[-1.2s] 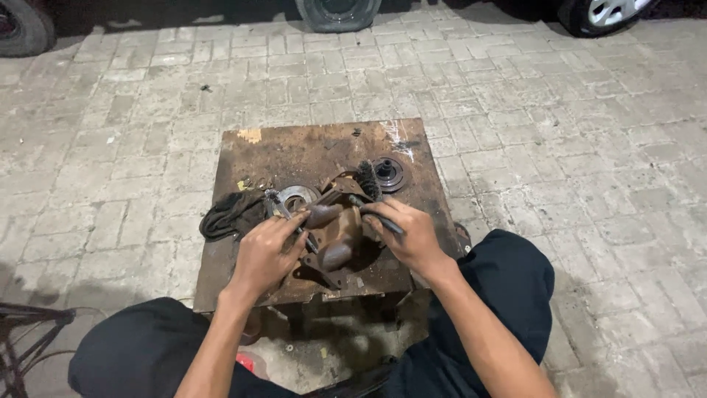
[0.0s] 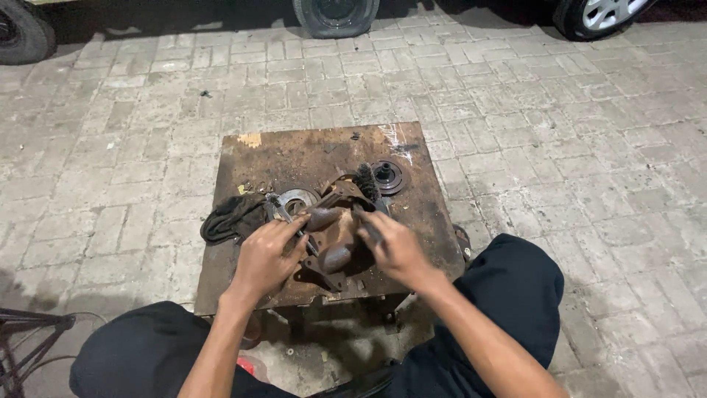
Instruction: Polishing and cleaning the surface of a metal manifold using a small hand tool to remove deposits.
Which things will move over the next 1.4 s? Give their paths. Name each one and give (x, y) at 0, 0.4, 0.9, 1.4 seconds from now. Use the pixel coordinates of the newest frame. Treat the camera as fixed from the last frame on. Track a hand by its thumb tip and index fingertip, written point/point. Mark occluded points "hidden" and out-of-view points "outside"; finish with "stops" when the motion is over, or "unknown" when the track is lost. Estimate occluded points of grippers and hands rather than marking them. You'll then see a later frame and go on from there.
small dark-handled hand tool: (370, 229) (400, 220) (381, 234) (399, 218)
right hand: (358, 232)/(356, 216) (388, 215)/(388, 217) (370, 230)/(365, 224) (386, 217)/(399, 234)

